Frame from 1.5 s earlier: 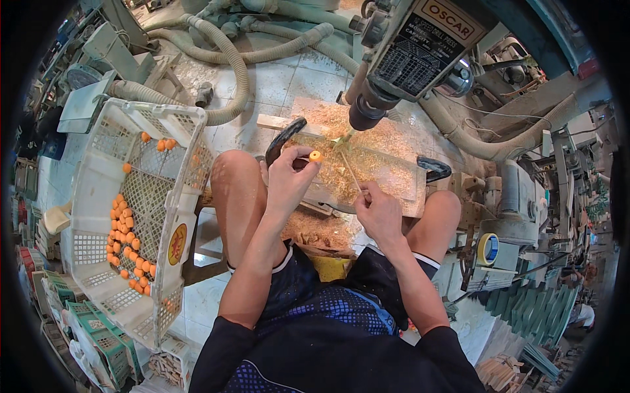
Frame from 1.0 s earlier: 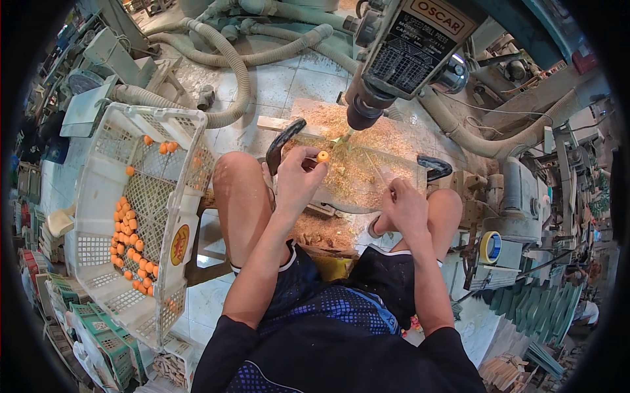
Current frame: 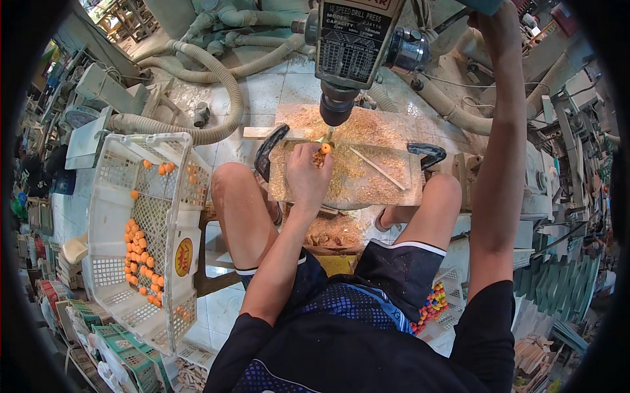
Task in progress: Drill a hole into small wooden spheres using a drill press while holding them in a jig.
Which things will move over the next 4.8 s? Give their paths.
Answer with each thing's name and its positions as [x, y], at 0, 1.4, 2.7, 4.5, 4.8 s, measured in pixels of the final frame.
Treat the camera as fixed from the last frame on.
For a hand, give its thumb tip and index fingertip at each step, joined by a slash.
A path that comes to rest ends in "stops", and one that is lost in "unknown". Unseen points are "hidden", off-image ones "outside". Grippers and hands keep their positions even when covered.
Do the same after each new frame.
drill press feed lever: [451, 21] [445, 21] [450, 21] [467, 31] [466, 33]
left hand: [328, 156]/[319, 149] [329, 149]/[314, 140] [327, 151]/[319, 130] stops
right hand: outside [464, 8]/[465, 3] outside [508, 12]/[502, 7] [508, 7]/[499, 3]

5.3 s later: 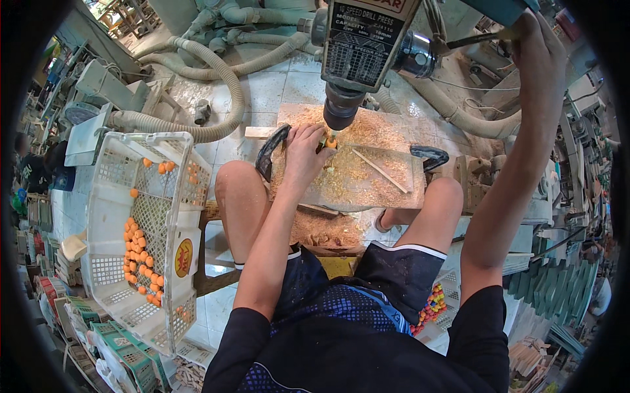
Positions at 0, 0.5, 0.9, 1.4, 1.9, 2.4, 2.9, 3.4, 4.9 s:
drill press feed lever: [474, 39] [474, 43] [475, 52] [474, 68] [466, 89] [452, 105] [439, 113] [424, 117] [456, 28]
right hand: [520, 17]/[509, 14] [528, 24]/[511, 21] [530, 31]/[513, 23] [522, 55]/[513, 74] [501, 88]/[498, 109] [466, 132]/[470, 143] [437, 149]/[444, 156] [420, 150]/[428, 158] outside

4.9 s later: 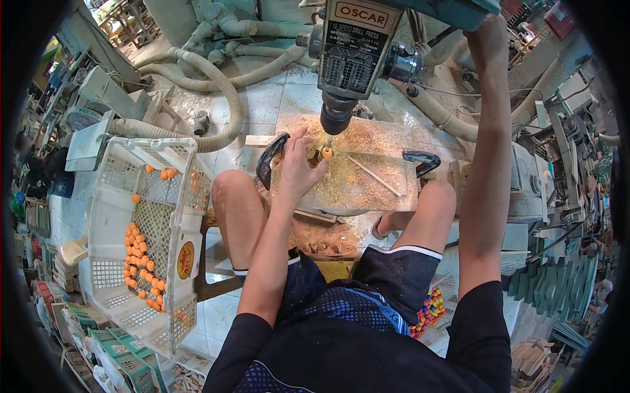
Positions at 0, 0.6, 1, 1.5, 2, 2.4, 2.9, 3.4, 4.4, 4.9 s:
orange wooden ball: [327, 152] [327, 153] [326, 158] [325, 158] [315, 171] [338, 187] hidden hidden hidden hidden
left hand: [324, 162]/[312, 139] [324, 156]/[311, 145] [325, 167]/[316, 150] [326, 164]/[317, 157] [298, 167]/[315, 166] [323, 180]/[335, 177] [302, 169]/[305, 169] [298, 161]/[301, 162] [152, 227]/[156, 224] [197, 263]/[196, 253]
right hand: [460, 2]/outside outside [460, 4]/outside [458, 1]/outside [493, 81]/[473, 64] [342, 198]/[344, 174] [438, 275]/[431, 279] [440, 287]/[436, 282] [447, 156]/[439, 153] [442, 159]/[435, 155]

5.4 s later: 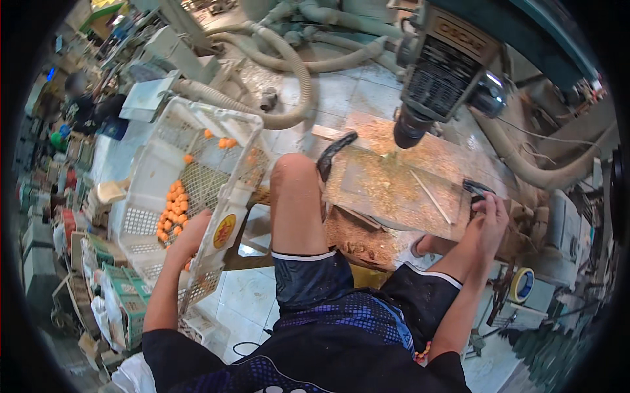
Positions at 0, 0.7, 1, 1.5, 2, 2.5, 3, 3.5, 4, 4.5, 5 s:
orange wooden ball: hidden [342, 163] [347, 136] [338, 147] [341, 148] [350, 154] [353, 155] [357, 155] [362, 160] [373, 164] [384, 167]
thin wooden stick: [431, 196] [427, 193] [428, 192] [402, 186] [406, 185] [397, 184] [402, 183] [401, 185] [403, 190] [427, 200] [427, 200]
left hand: [221, 232]/[224, 221] [343, 174]/[342, 158] [347, 140]/[345, 129] [339, 151]/[337, 138] [341, 153]/[339, 139] [350, 160]/[350, 146] [354, 161]/[353, 148] [357, 161]/[358, 147] [362, 166]/[361, 151] [373, 172]/[370, 159] [384, 174]/[380, 163]
right hand: [492, 196]/[484, 192] [440, 208]/[442, 204] [438, 210]/[443, 209] [407, 210]/[415, 207] [408, 202]/[415, 201] [405, 202]/[411, 203] [405, 206]/[412, 204] [407, 204]/[413, 204] [409, 210]/[415, 210] [454, 192]/[457, 190] unknown

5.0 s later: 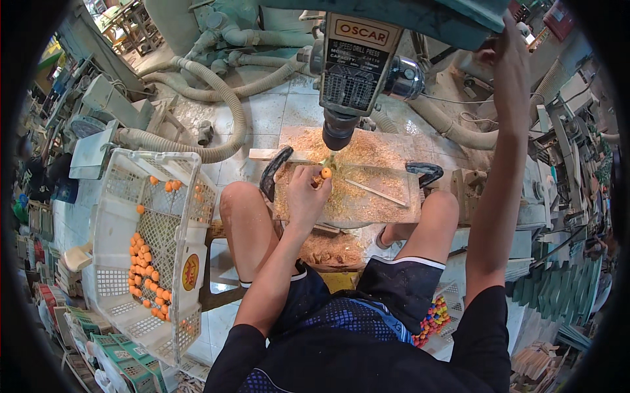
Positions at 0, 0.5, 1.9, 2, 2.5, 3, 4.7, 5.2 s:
drill press feed lever: [445, 53] [434, 49] stops
left hand: [327, 179]/[321, 170] [326, 176]/[319, 169] [323, 171]/[318, 155] [321, 172]/[317, 156] [322, 170]/[315, 158] [332, 171]/[323, 169] stops
right hand: [511, 12]/[494, 8] [447, 10]/[443, 1] [445, 13]/[444, 3] [446, 11]/outside [448, 15]/[446, 3] [448, 14]/[446, 3] [452, 16]/[448, 8] [462, 1]/[450, 10]

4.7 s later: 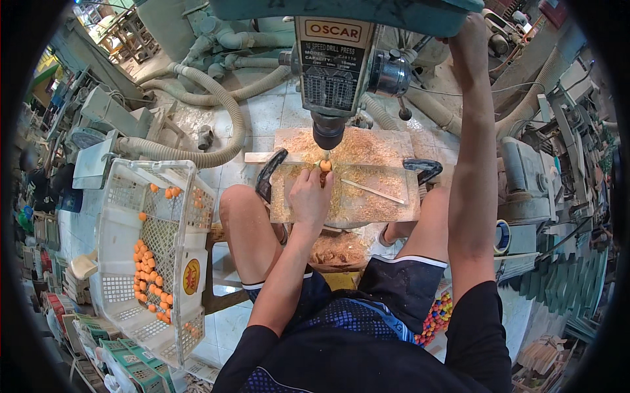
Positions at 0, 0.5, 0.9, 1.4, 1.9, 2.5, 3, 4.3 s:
drill press feed lever: [421, 43] [422, 42] [422, 42] [424, 44] [425, 42] [426, 42] [430, 44] [439, 51]
left hand: [330, 173]/[320, 175] [328, 170]/[320, 174] [328, 170]/[321, 175] [318, 175]/[311, 156] [319, 173]/[305, 145] [324, 171]/[317, 151] stops
right hand: [440, 6]/outside outside outside/[445, 4] outside outside outside outside [488, 13]/[472, 16]

